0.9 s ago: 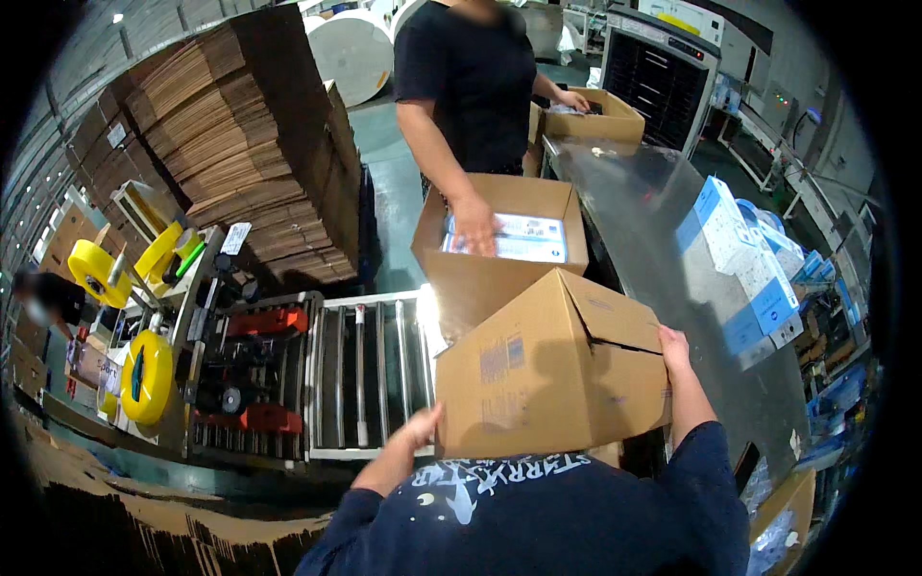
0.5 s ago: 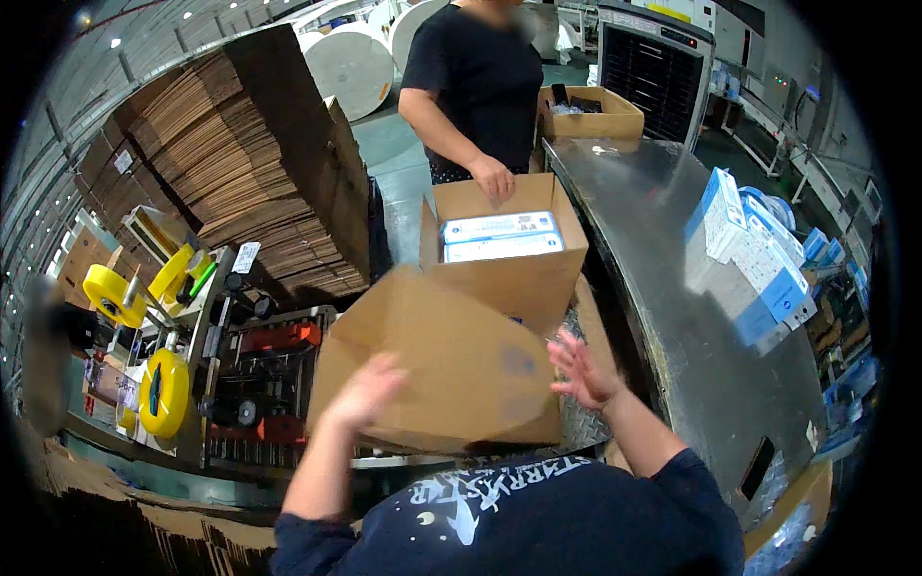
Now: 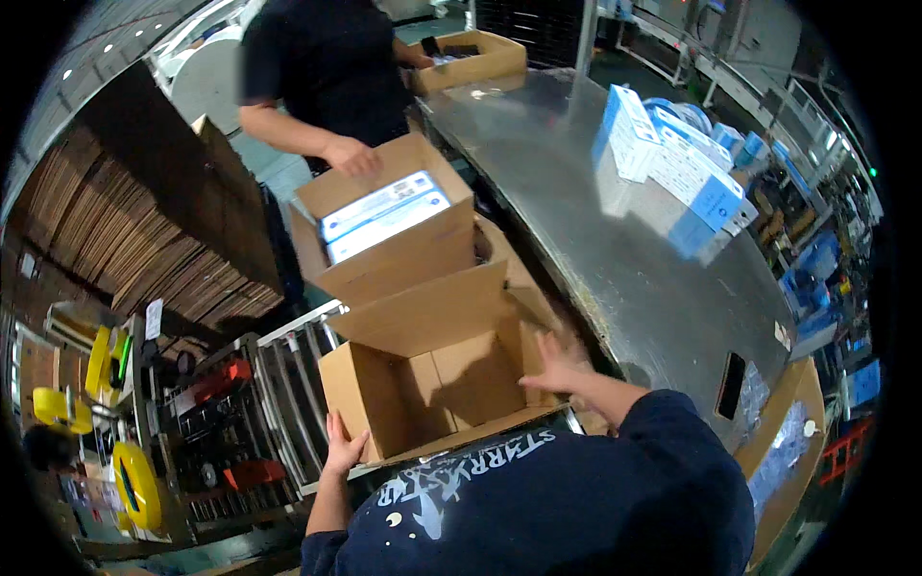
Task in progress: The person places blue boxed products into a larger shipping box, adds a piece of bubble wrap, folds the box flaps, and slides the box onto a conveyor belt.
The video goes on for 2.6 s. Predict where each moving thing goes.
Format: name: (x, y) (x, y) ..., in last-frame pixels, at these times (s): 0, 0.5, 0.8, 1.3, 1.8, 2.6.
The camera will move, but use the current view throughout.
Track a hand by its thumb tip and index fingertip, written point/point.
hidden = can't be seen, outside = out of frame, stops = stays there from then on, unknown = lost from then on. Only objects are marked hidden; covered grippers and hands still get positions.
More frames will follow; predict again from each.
empty brown cardboard shipping box: (436, 367) (474, 342) (455, 356) (456, 350) (440, 339) (528, 295)
blue and white product box: (627, 130) (627, 130) (635, 137) (652, 178) (652, 178) (627, 187)
blue and white product box: (696, 180) (696, 180) (696, 180) (691, 182) (668, 178) (635, 187)
blue and white product box: (691, 141) (691, 141) (691, 141) (691, 141) (691, 141) (661, 148)
left hand: (364, 431)/(339, 409) (424, 408)/(391, 381) (406, 412)/(379, 378) (406, 410)/(377, 376) (393, 409)/(370, 374) (570, 209)/(551, 195)
right hand: (533, 375)/(543, 336) (625, 188)/(621, 172) (646, 170)/(647, 159) (715, 193)/(727, 188) (690, 203)/(686, 165) (665, 190)/(669, 158)

